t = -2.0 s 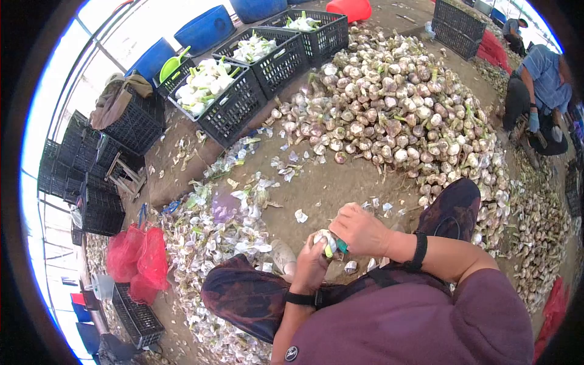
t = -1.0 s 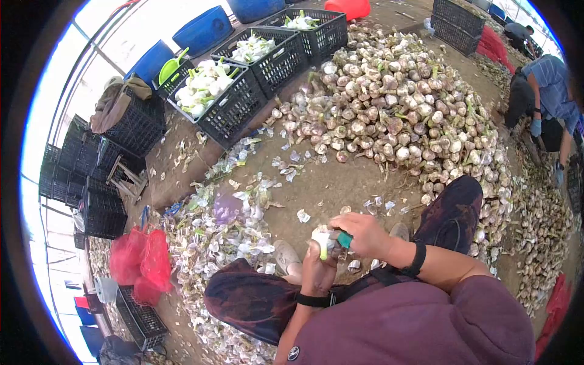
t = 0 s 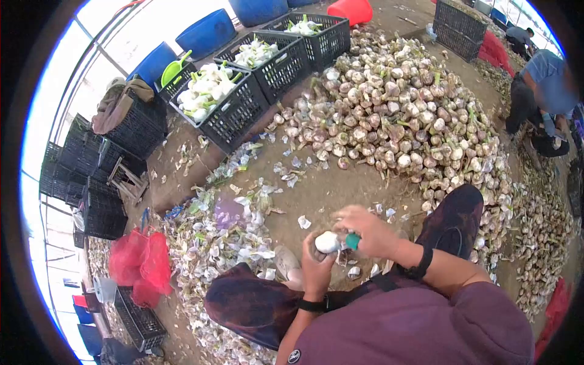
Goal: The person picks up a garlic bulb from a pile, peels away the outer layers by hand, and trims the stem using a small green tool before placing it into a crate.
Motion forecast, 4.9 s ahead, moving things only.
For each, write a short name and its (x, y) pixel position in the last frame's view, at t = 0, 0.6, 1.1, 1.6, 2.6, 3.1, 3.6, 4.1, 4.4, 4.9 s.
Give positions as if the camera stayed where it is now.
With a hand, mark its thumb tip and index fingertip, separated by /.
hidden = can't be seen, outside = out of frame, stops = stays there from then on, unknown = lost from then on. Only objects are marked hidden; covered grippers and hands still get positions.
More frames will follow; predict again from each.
small green cutting tool: (352, 241) (345, 241) (359, 193) (354, 172) (354, 219) (358, 233) (352, 238) (356, 236) (357, 236) (363, 225)
garlic bulb: (327, 242) (337, 238) (351, 199) hidden hidden hidden hidden hidden hidden hidden
garlic bulb: hidden hidden hidden hidden (351, 208) (336, 238) (337, 246) (334, 242) (336, 238) (332, 245)
left hand: (337, 250)/(321, 232) (339, 242)/(330, 227) (334, 240)/(329, 225) (338, 240)/(333, 229) (336, 226)/(339, 224) (343, 248)/(329, 224) (350, 255)/(333, 233) (334, 249)/(327, 232) (323, 238)/(337, 229) (316, 247)/(327, 234)
right hand: (340, 241)/(335, 227) (335, 242)/(329, 229) (353, 212)/(352, 207) (349, 173)/(350, 169) (358, 211)/(356, 199) (345, 230)/(345, 220) (338, 236)/(341, 233) (345, 233)/(341, 225) (345, 231)/(344, 224) (357, 214)/(358, 201)

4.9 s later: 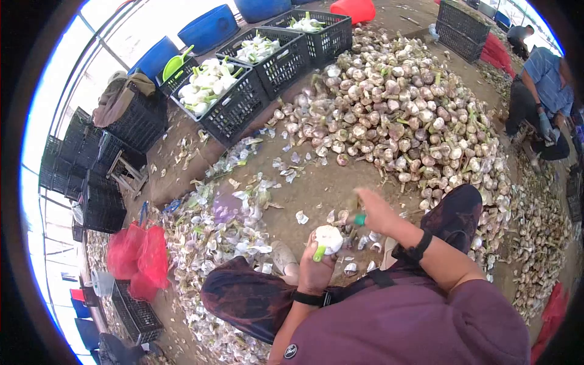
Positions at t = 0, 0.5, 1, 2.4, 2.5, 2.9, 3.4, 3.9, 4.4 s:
small green cutting tool: (360, 220) (343, 242) (355, 218) (346, 247) (339, 250) (340, 143) (291, 165) (387, 134) (360, 176)
garlic bulb: (328, 239) (321, 239) (336, 249) (324, 239) (328, 239) (334, 151) hidden hidden hidden
left hand: (312, 241)/(323, 228) (319, 243)/(322, 230) (325, 251)/(333, 237) (335, 248)/(316, 226) (335, 247)/(314, 225) (336, 238)/(325, 225) (340, 231)/(335, 220) (339, 229)/(334, 221) (330, 212)/(333, 207)
right hand: (353, 209)/(355, 196) (341, 238)/(337, 232) (354, 209)/(353, 206) (332, 247)/(324, 229) (327, 248)/(320, 228) (332, 140)/(327, 145) (291, 167)/(287, 167) (391, 131)/(394, 120) (351, 178)/(349, 170)

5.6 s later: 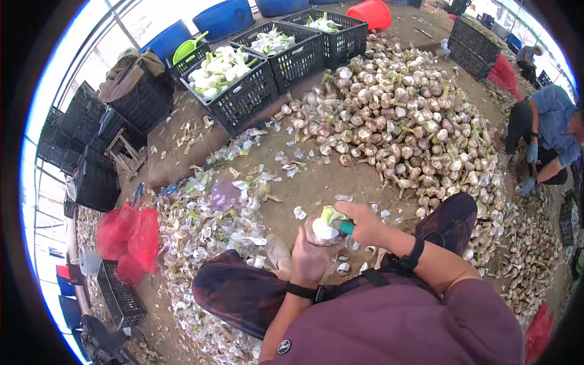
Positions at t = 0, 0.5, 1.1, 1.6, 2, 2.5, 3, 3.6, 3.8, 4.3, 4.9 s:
small green cutting tool: (347, 227) (353, 219) (355, 185) (335, 232) (328, 240) (341, 214) (336, 235) (338, 237) (340, 241) (341, 235) (343, 226)
garlic bulb: (323, 230) (327, 232) (327, 229) (303, 235) (308, 235) (324, 245) (315, 237) (318, 235) (321, 238) (326, 242) (327, 234)
left hand: (321, 229)/(326, 215) (322, 235)/(327, 217) (319, 236)/(323, 216) (293, 234)/(304, 223) (305, 233)/(310, 223) (322, 247)/(327, 235) (313, 236)/(313, 227) (325, 251)/(313, 227) (329, 252)/(314, 229) (333, 258)/(314, 224) (333, 243)/(313, 218)
right hand: (337, 222)/(332, 208) (341, 216)/(336, 213) (350, 180)/(344, 174) (322, 230)/(319, 211) (329, 231)/(324, 224) (344, 208)/(342, 203) (335, 231)/(333, 227) (337, 232)/(334, 225) (338, 234)/(337, 230) (363, 217)/(358, 211) (337, 220)/(337, 220)

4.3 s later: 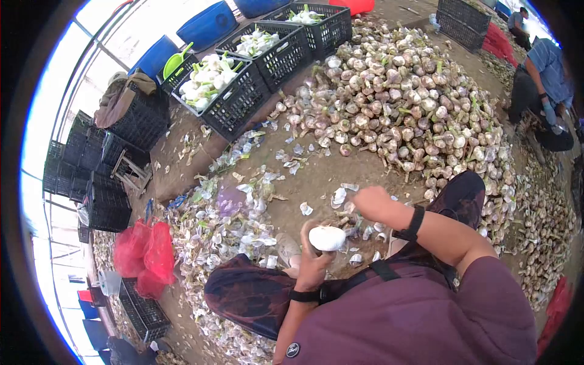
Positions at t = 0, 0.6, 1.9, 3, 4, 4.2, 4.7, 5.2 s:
small green cutting tool: (342, 229) (343, 221) (367, 149) (337, 218) (356, 202) (361, 200) (335, 232) (350, 214)
garlic bulb: hidden hidden hidden (319, 220) (323, 229) (320, 229) (316, 231) (321, 234)
left hand: (336, 254)/(313, 221) (335, 238)/(312, 215) (341, 220)/(328, 206) (329, 231)/(310, 210) (319, 234)/(320, 217) (312, 236)/(312, 219) (312, 236)/(317, 222) (314, 240)/(319, 224)
right hand: (365, 208)/(360, 202) (336, 215)/(336, 214) (370, 150)/(369, 143) (325, 216)/(328, 209) (343, 202)/(343, 198) (354, 185)/(356, 177) (334, 227)/(329, 221) (353, 206)/(347, 201)

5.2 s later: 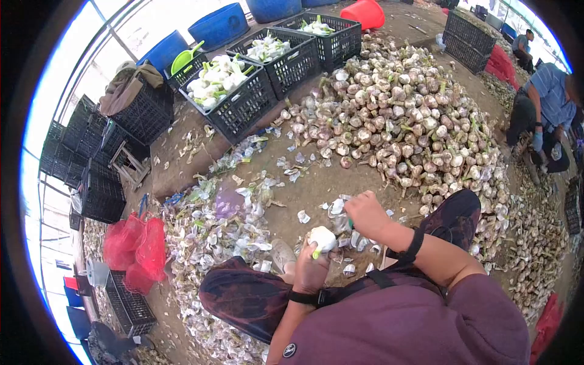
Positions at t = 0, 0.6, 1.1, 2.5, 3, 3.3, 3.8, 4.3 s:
small green cutting tool: (350, 223) (335, 245) (346, 235) (362, 164) (360, 187) (388, 165) (351, 207) (345, 224)
garlic bulb: (322, 240) (316, 241) (321, 240) (355, 169) hidden hidden hidden hidden
garlic bulb: hidden hidden hidden hidden hidden hidden (330, 211) (327, 228)
left hand: (315, 246)/(321, 231) (316, 243)/(317, 235) (317, 239)/(322, 230) (335, 238)/(321, 221) (340, 231)/(331, 220) (341, 227)/(332, 218) (330, 219)/(327, 210) (337, 236)/(319, 219)
right hand: (354, 215)/(349, 210) (334, 238)/(330, 231) (341, 229)/(335, 222) (349, 175)/(347, 174) (362, 186)/(359, 185) (394, 163)/(398, 151) (338, 203)/(332, 198) (331, 220)/(332, 222)

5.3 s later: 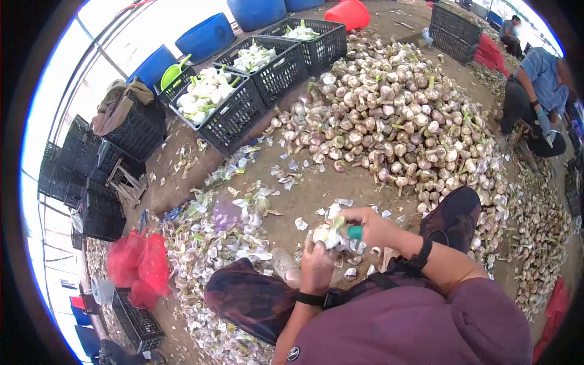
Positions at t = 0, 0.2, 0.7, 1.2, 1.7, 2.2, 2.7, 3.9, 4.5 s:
small green cutting tool: (354, 232) (370, 198) (335, 242) (338, 239) (337, 248) (354, 220) (335, 249) (337, 234) (339, 156)
garlic bulb: (326, 236) (326, 241) (315, 238) (318, 241) (318, 242) (332, 255) (315, 251) (322, 248) (333, 165)
left hand: (321, 242)/(322, 229) (323, 246)/(322, 229) (306, 239)/(317, 229) (309, 244)/(316, 235) (312, 244)/(316, 237) (324, 251)/(326, 243) (307, 247)/(319, 239) (330, 254)/(304, 228) (335, 240)/(317, 225)
right hand: (339, 232)/(335, 228) (356, 193)/(353, 187) (330, 238)/(326, 231) (335, 237)/(330, 231) (336, 243)/(333, 237) (358, 213)/(355, 206) (332, 245)/(328, 241) (333, 235)/(328, 227) (330, 171)/(327, 167)

